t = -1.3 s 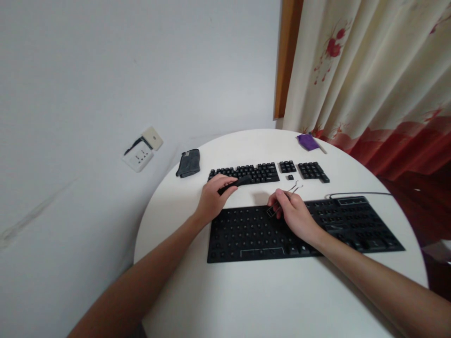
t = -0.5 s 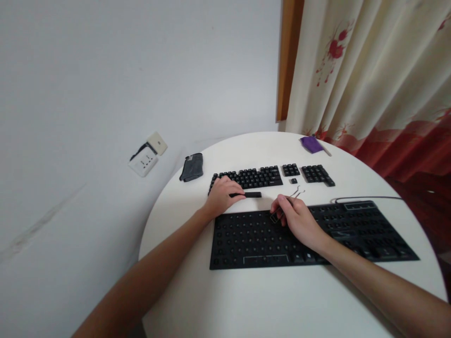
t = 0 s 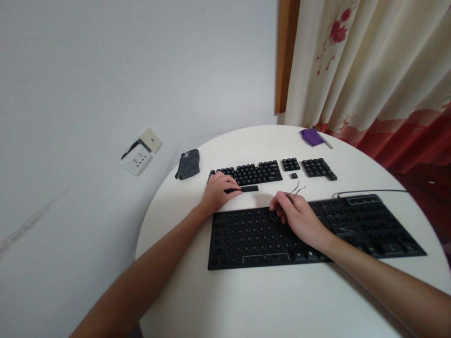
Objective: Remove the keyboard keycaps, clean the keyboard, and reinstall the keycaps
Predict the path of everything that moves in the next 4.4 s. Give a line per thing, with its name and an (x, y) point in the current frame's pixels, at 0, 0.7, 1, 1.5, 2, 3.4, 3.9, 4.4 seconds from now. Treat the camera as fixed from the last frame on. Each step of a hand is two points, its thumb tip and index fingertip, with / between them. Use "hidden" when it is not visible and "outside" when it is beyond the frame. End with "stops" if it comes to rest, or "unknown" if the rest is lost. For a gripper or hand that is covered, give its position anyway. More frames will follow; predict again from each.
wire keycap puller: (288, 199) (287, 199) (287, 199) (287, 200) (291, 197) (316, 247) (326, 244) (326, 209)
small black keycap: (299, 256) (299, 256) (299, 256) (299, 256) (299, 256) (299, 256) (299, 254) (291, 217)
black keyboard base: (310, 233) (310, 233) (310, 233) (310, 233) (310, 233) (310, 233) (293, 235) (284, 239)
left hand: (241, 192)/(240, 190) (240, 190)/(240, 188) (240, 190)/(239, 189) (237, 190)/(237, 184) (239, 188)/(241, 183) (277, 255)/(287, 255) (276, 255)/(288, 255) (271, 255)/(273, 254)
right hand: (276, 191)/(271, 210) (275, 192)/(271, 210) (276, 192)/(271, 210) (276, 192)/(271, 211) (283, 188)/(274, 205) (298, 241)/(301, 256) (306, 234)/(310, 251) (300, 197)/(304, 212)

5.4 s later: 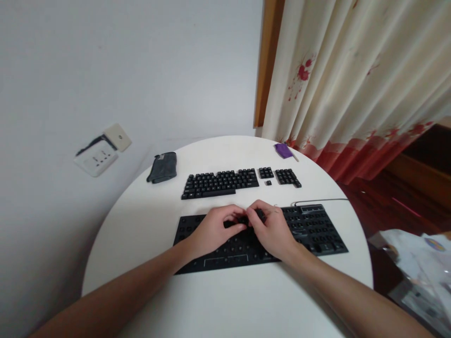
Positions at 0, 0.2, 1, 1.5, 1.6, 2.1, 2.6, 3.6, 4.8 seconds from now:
wire keycap puller: (260, 215) (260, 212) (285, 190) (284, 191) (284, 191) (283, 191) (283, 191) (289, 193) (279, 245)
small black keycap: (244, 219) (243, 220) (238, 189) (234, 191) (234, 191) (234, 191) (235, 191) hidden hidden
left hand: (246, 226)/(249, 219) (244, 222)/(250, 218) (248, 192)/(247, 190) (243, 195)/(241, 194) (242, 195)/(240, 194) (241, 194)/(239, 192) (240, 194)/(241, 183) (246, 192)/(251, 191) (247, 195)/(252, 196)
right hand: (248, 210)/(246, 221) (250, 207)/(249, 218) (274, 183)/(271, 193) (273, 185)/(271, 194) (273, 185)/(270, 194) (271, 186)/(270, 195) (271, 186)/(269, 195) (274, 189)/(274, 199) (266, 242)/(271, 258)

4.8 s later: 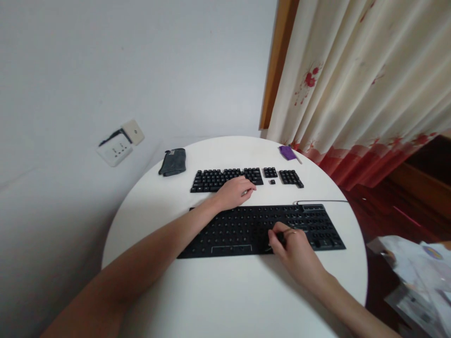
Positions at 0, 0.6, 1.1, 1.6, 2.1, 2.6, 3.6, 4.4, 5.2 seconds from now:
wire keycap puller: (281, 237) (293, 227) (281, 184) (278, 191) (278, 191) (275, 194) (292, 183) stops
small black keycap: (268, 248) (272, 238) (261, 190) (259, 194) (260, 194) (259, 196) (249, 179) (250, 187) (250, 186)
left hand: (252, 191)/(256, 192) (253, 191)/(257, 192) (259, 198)/(263, 182) (261, 199)/(264, 193) (261, 199)/(263, 194) (259, 198)/(261, 196) (259, 182)/(258, 181) (253, 191)/(256, 184) (252, 189)/(257, 179)
right hand: (269, 233)/(274, 248) (276, 217)/(281, 233) (268, 177)/(268, 186) (267, 184)/(262, 189) (267, 185)/(263, 191) (265, 187)/(259, 193) (283, 176)/(276, 183) stops

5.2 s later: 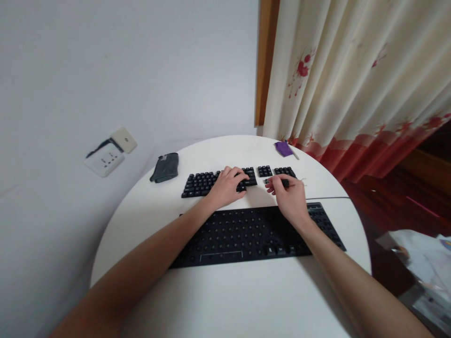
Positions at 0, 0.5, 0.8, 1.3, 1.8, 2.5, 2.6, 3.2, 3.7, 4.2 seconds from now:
wire keycap puller: (285, 183) (287, 182) (286, 182) (286, 183) (295, 207) (280, 248) (276, 246) (293, 238) (271, 175) (266, 190)
small black keycap: (270, 251) (270, 251) (270, 251) (270, 251) (270, 251) (270, 251) (270, 251) (273, 250) (251, 183) (250, 189)
left hand: (244, 191)/(249, 180) (245, 191)/(251, 180) (245, 193)/(252, 185) (247, 192)/(252, 187) (247, 191)/(251, 192) (247, 192)/(252, 194) (247, 192)/(252, 194) (248, 191)/(254, 191) (248, 181)/(256, 176) (254, 196)/(257, 186)
right hand: (273, 176)/(267, 182) (275, 174)/(269, 180) (274, 175)/(268, 181) (274, 175)/(267, 180) (277, 201)/(280, 213) (266, 240)/(273, 255) (265, 239)/(272, 254) (275, 228)/(283, 244) (257, 171)/(258, 182) (254, 184)/(251, 189)

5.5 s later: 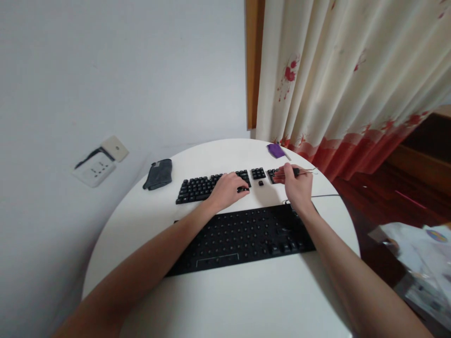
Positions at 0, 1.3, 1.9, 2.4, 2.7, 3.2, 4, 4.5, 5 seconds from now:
wire keycap puller: (295, 172) (294, 174) (294, 174) (290, 175) (291, 175) (298, 193) (280, 245) (299, 238) (270, 173)
small black keycap: (276, 249) (276, 249) (276, 249) (276, 249) (276, 249) (276, 249) (278, 248) (279, 247) (251, 178)
left hand: (249, 193)/(249, 190) (244, 194)/(247, 182) (240, 195)/(244, 181) (244, 198)/(248, 191) (244, 199)/(250, 189) (244, 188)/(247, 187) (245, 189)/(246, 191) (245, 189)/(248, 191) (241, 178)/(248, 177)
right hand: (285, 163)/(280, 171) (283, 164)/(277, 172) (282, 164)/(277, 173) (279, 166)/(275, 174) (279, 166)/(274, 174) (282, 187)/(284, 198) (269, 238)/(276, 252) (279, 230)/(288, 245) (256, 169)/(257, 178)

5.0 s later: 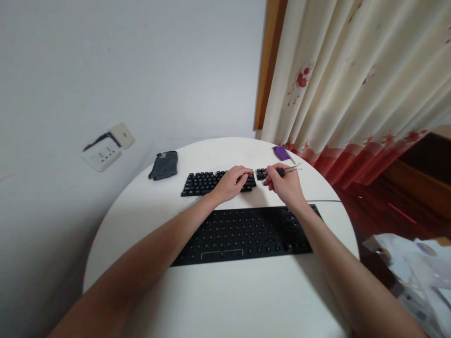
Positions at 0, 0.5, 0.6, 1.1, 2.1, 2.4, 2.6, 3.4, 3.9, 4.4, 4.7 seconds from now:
wire keycap puller: (280, 172) (276, 183) (275, 184) (271, 188) (276, 185) (277, 184) (279, 182) (300, 174) stops
small black keycap: (260, 176) (258, 183) (257, 184) (255, 189) (253, 189) stops
left hand: (249, 175)/(256, 175) (258, 186)/(264, 181) (258, 188)/(263, 182) (257, 195)/(262, 188) (259, 190)/(265, 188) (259, 189)/(263, 189) (258, 188)/(260, 187) stops
right hand: (268, 167)/(267, 176) (264, 177)/(263, 183) (263, 178)/(262, 184) (259, 183)/(257, 189) (269, 177)/(261, 189) (267, 176)/(259, 190) (269, 175)/(262, 189) (294, 163)/(281, 175) stops

